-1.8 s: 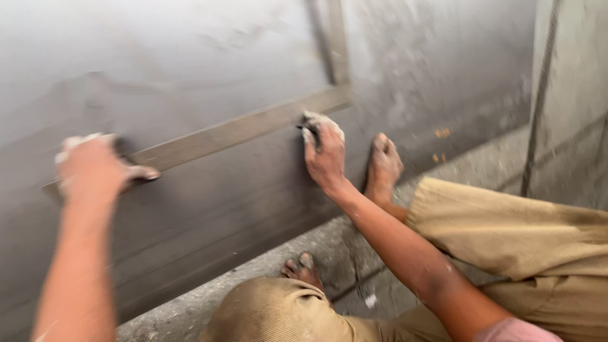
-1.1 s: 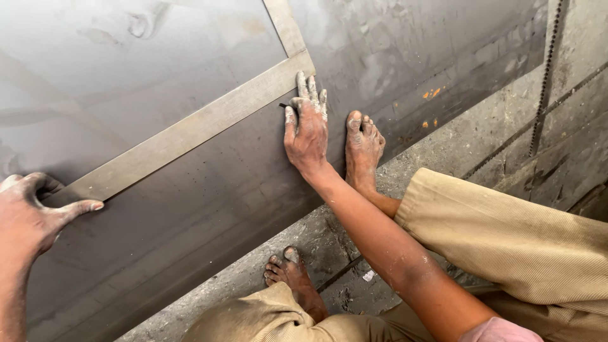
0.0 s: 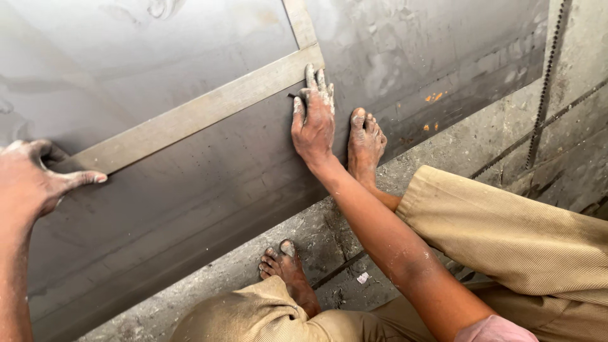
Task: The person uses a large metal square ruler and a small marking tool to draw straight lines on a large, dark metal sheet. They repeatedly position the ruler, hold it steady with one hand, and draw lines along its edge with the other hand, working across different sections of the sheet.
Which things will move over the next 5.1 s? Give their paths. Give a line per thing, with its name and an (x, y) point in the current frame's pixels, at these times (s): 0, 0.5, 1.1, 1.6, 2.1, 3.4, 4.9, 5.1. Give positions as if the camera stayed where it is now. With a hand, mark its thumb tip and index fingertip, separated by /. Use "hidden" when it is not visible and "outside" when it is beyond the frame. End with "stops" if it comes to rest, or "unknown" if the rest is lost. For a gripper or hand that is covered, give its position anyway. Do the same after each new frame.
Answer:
large L-shaped metal square ruler: (204, 110) (185, 116) (166, 119) (158, 121) (155, 120) (157, 118) (119, 131) (23, 130)
small black marking tool: (295, 96) (267, 109) (165, 152) (148, 150) (149, 147) (151, 143) hidden (460, 89)
left hand: (102, 181)/(56, 166) (99, 183)/(49, 156) (98, 185)/(50, 162) (95, 184)/(47, 161) (94, 182)/(43, 161) (98, 180)/(49, 158) (45, 228)/outside outside
right hand: (298, 99)/(305, 75) (261, 111)/(261, 104) (173, 154)/(167, 145) (159, 151)/(150, 145) (161, 145)/(159, 143) (167, 148)/(165, 144) unknown

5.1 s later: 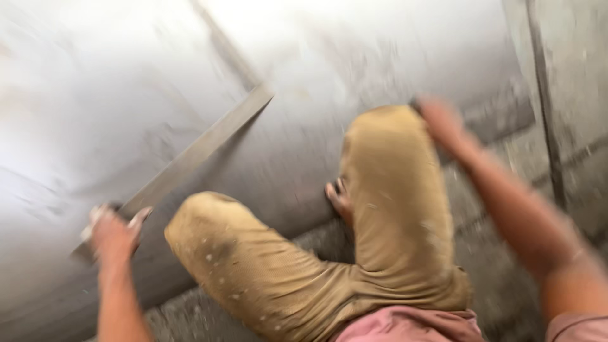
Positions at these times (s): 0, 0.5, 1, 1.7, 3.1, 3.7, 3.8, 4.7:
large L-shaped metal square ruler: (193, 157) (157, 163) (274, 105) (293, 92) (287, 96) (290, 98) (284, 95) (286, 84)
small black marking tool: (414, 104) (366, 152) (344, 108) (335, 73) (308, 85) hidden hidden (316, 105)
left hand: (150, 214)/(111, 214) (139, 241)/(94, 251) (238, 137)/(222, 129) (251, 130)/(235, 122) (262, 130)/(243, 124) (262, 129)/(246, 123) (260, 129)/(247, 125) (263, 124)/(243, 118)
right hand: (414, 115)/(413, 114) (368, 152)/(363, 149) (344, 113)/(344, 109) (333, 75)/(334, 74) (311, 88)/(310, 82) (323, 96)/(326, 96) (327, 106)/(328, 103) (321, 103)/(318, 96)

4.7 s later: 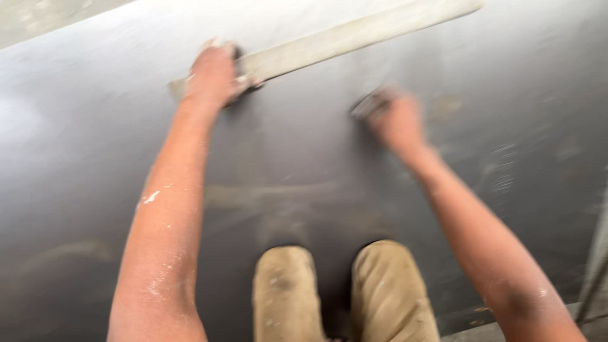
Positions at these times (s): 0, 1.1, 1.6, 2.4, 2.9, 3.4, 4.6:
large L-shaped metal square ruler: (337, 40) (340, 44) (323, 34) (358, 44) (331, 42) (328, 40) (340, 50)
small black marking tool: (361, 108) (436, 56) (389, 86) (236, 99) (319, 60) (322, 56) hidden
left hand: (261, 81)/(234, 48) (227, 77)/(206, 48) (227, 69)/(204, 32) (248, 38)/(247, 36) (246, 69)/(226, 42) (251, 70)/(226, 50) (247, 81)/(227, 45)
right hand: (372, 111)/(374, 96) (436, 61)/(469, 30) (389, 91)/(392, 82) (254, 79)/(251, 69) (324, 69)/(325, 59) (337, 60)/(332, 57) (330, 73)/(321, 64)

